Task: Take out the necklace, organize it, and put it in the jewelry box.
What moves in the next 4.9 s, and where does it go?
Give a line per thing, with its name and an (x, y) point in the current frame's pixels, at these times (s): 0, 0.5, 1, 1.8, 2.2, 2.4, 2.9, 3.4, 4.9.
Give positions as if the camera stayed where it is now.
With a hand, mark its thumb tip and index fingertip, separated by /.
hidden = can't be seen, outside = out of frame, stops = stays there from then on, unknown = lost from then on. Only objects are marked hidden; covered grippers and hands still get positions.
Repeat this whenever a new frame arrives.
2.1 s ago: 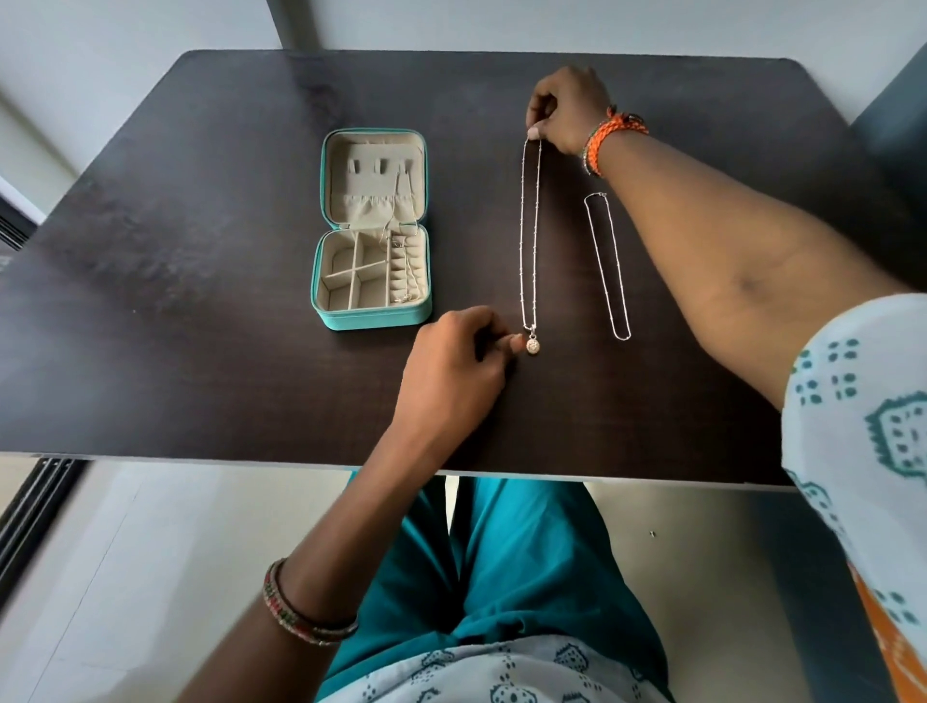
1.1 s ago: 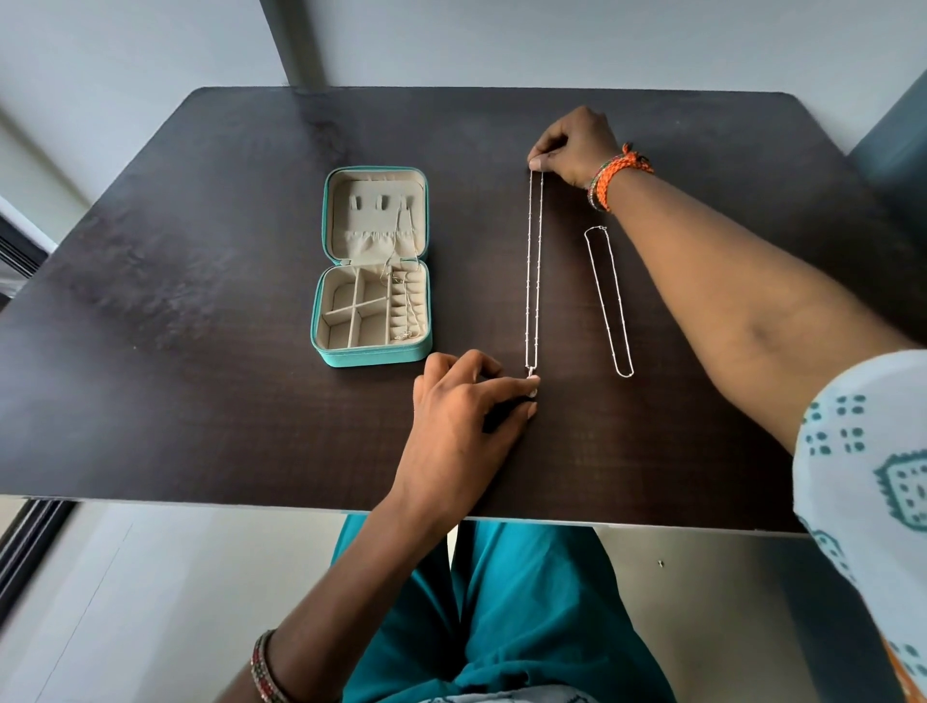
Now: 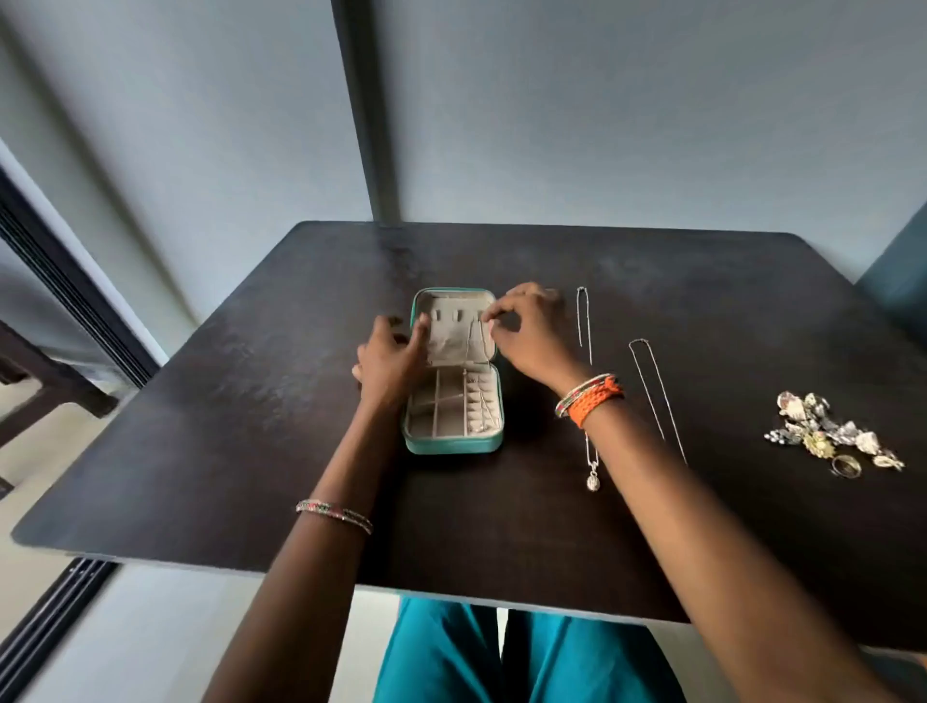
teal jewelry box: (453, 371) (465, 370) (465, 371) (441, 395) (423, 408) stops
silver necklace with heart pendant: (475, 362) (483, 366) (483, 364) (465, 323) (450, 303) (466, 295) (445, 278) (503, 289) (509, 267)
left hand: (431, 321)/(416, 325) (428, 328)/(429, 344) (427, 325)/(430, 342) (398, 352)/(398, 364) (403, 299)/(424, 298) (418, 281)/(445, 295) (480, 200)/(486, 240) (429, 251)/(445, 263) (501, 325)/(523, 360)
right hand: (491, 321)/(483, 323) (484, 346)/(502, 332) (489, 353)/(492, 350) (458, 256)/(442, 234) (437, 230)/(402, 185) (477, 215)/(437, 175) (485, 279)/(467, 262) (562, 183)/(546, 222) (534, 134)/(529, 150)

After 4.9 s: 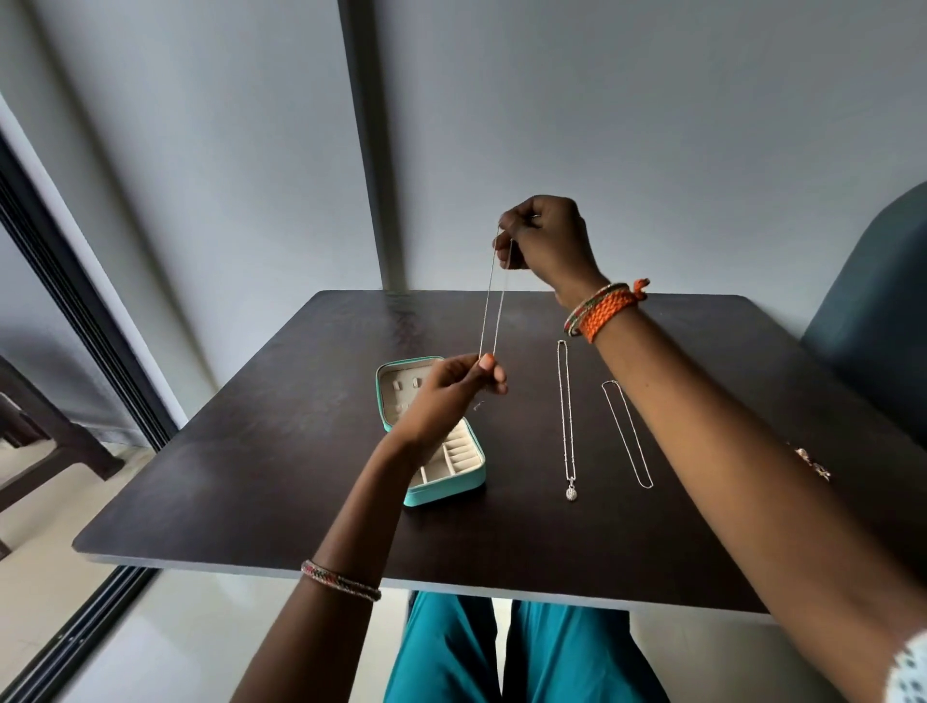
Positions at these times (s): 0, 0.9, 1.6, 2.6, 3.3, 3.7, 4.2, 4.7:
teal jewelry box: (430, 432) (430, 432) (430, 432) (430, 432) (430, 432) (430, 432) (425, 414) (421, 412)
silver necklace with heart pendant: (492, 313) (530, 400) (513, 389) (524, 404) (523, 403) stops
left hand: (489, 359)/(506, 384) (523, 443)/(525, 485) (474, 437)/(474, 433) (523, 465)/(527, 468) (517, 440)/(520, 424) (385, 402)/(386, 379) (381, 447)/(399, 396) (387, 444)/(396, 416)
right hand: (509, 223)/(505, 233) (541, 334)/(542, 324) (547, 334)/(532, 335) (523, 359)/(523, 352) (526, 344)/(522, 347) (518, 363)/(508, 363) (448, 445)/(452, 423) (424, 431)/(424, 423)

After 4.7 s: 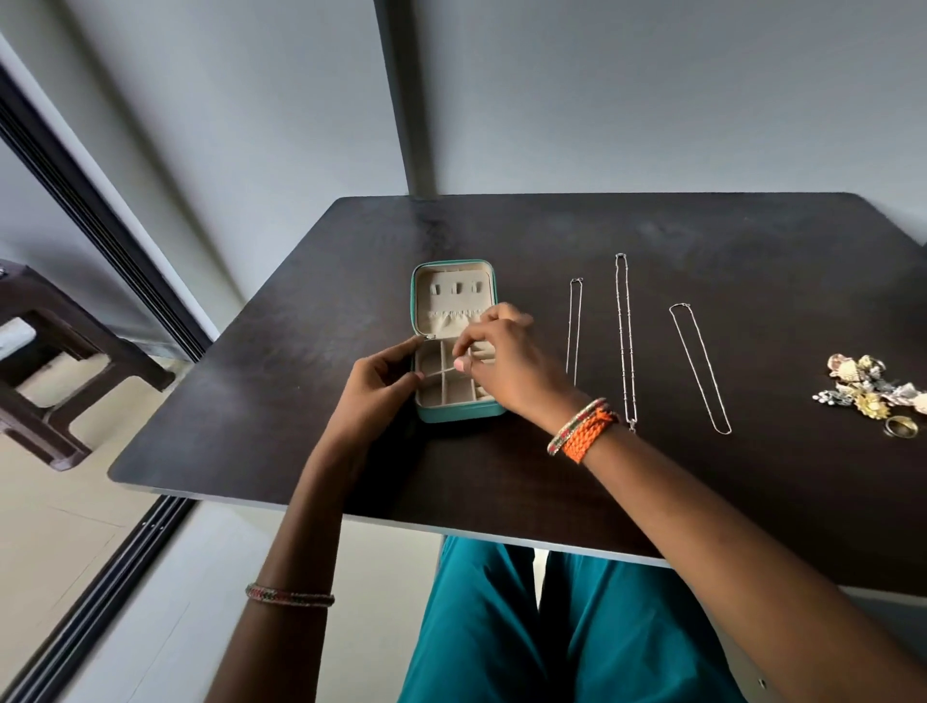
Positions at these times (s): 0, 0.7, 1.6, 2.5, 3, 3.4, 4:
plain silver chain: (701, 367) (701, 367) (701, 367) (718, 362) (729, 299) (675, 238) (656, 302)
left hand: (419, 376)/(428, 345) (424, 364)/(423, 367) (613, 306)/(633, 297) (679, 264)/(681, 275) (678, 228)/(687, 244) (593, 191)/(608, 192) (624, 231)/(648, 243)
right hand: (460, 362)/(460, 354) (450, 362)/(456, 360) (705, 302)/(687, 301) (721, 275)/(704, 279) (740, 196)/(728, 201) (721, 237)/(712, 230) (642, 244)/(635, 234)

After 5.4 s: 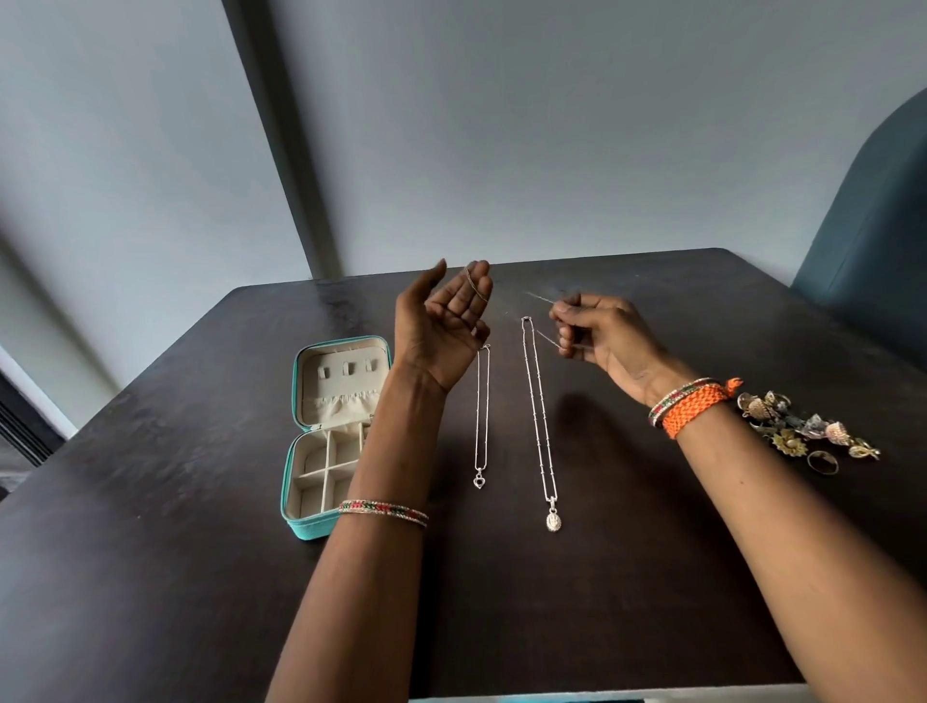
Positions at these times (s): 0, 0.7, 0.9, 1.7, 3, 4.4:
plain silver chain: (510, 307) (536, 326) (536, 330) (509, 296) (522, 306) (533, 325)
left hand: (456, 268)/(488, 269) (519, 283)/(546, 316) (533, 298)/(554, 319) (501, 280)/(515, 267) (529, 318)/(529, 298) (537, 310)/(541, 316)
right hand: (549, 310)/(547, 320) (546, 299)/(545, 302) (548, 296)/(548, 298) (538, 308)/(534, 300) (538, 323)/(531, 316) (543, 317)/(539, 322)

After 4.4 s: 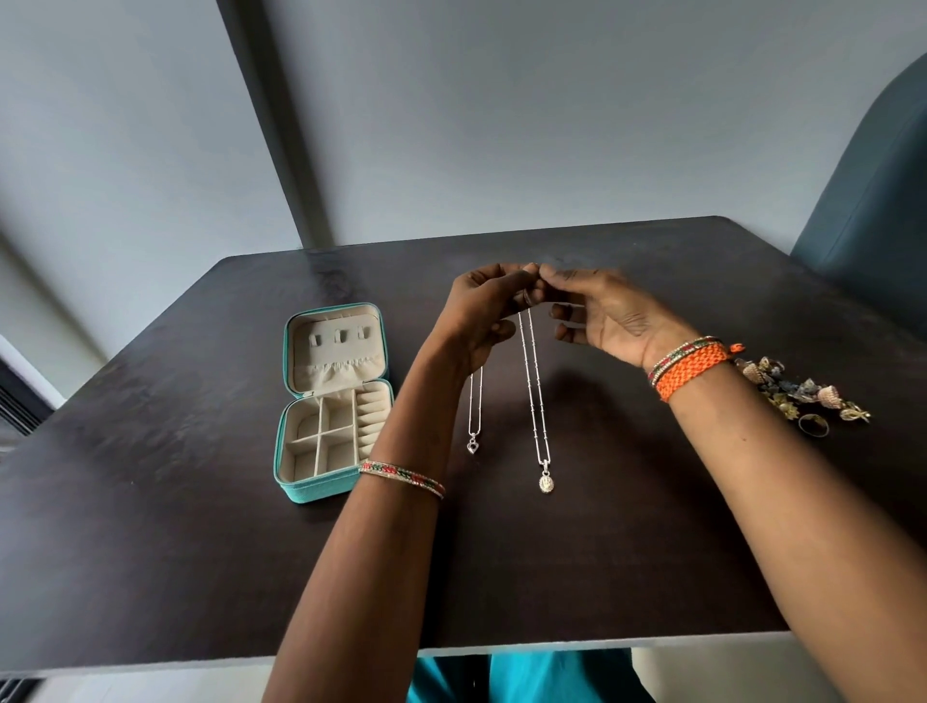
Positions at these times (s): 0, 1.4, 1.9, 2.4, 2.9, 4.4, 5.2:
teal jewelry box: (335, 399) (335, 399) (335, 399) (335, 399) (344, 400) (326, 393) (350, 369)
plain silver chain: (529, 290) (367, 317) (339, 325) (330, 327) (326, 334) (325, 328) hidden
left hand: (532, 274)/(537, 280) (346, 314)/(356, 312) (312, 303)/(314, 304) (287, 301)/(294, 311) (276, 322)/(296, 324) (290, 311)/(281, 297) (301, 309)/(287, 291)
right hand: (538, 281)/(534, 287) (349, 305)/(347, 291) (321, 314)/(321, 298) (311, 311)/(309, 312) (300, 323)/(293, 321) (341, 322)/(331, 319) (323, 333)/(350, 331)

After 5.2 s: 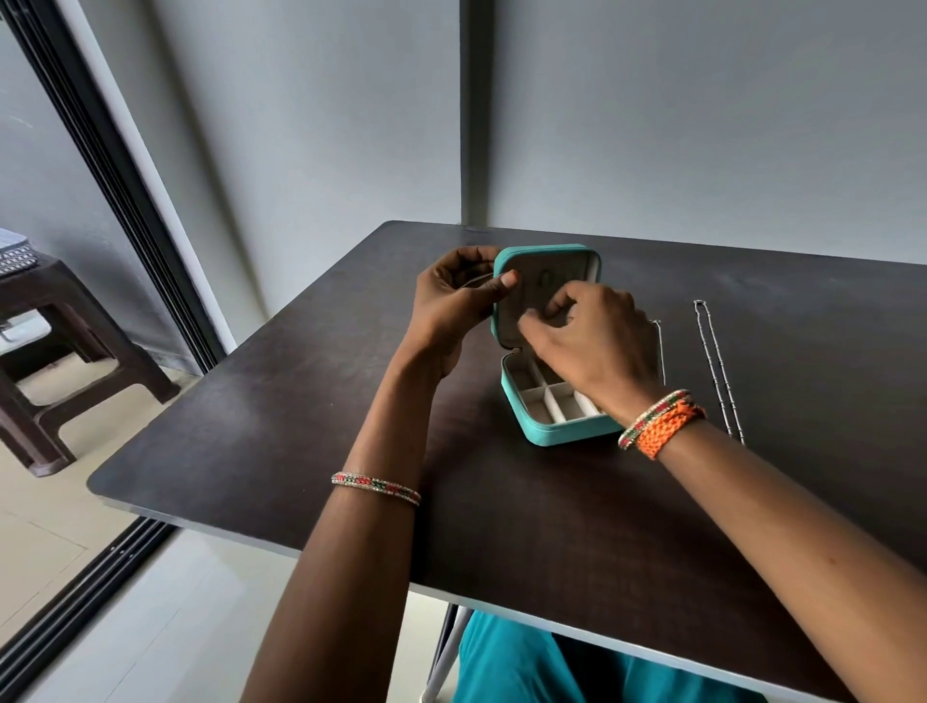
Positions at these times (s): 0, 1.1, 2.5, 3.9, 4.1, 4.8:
silver necklace with heart pendant: (659, 352) (659, 352) (659, 352) (795, 275) (774, 280) (767, 312)
left hand: (513, 280)/(504, 260) (512, 279)/(503, 259) (496, 283)/(470, 263) (678, 211)/(704, 252) (669, 230)/(697, 232) (702, 258)/(727, 282)
right hand: (534, 307)/(555, 311) (527, 316)/(520, 301) (670, 287)/(651, 289) (826, 236)/(817, 242) (805, 248)/(787, 258) (752, 243)/(749, 231)

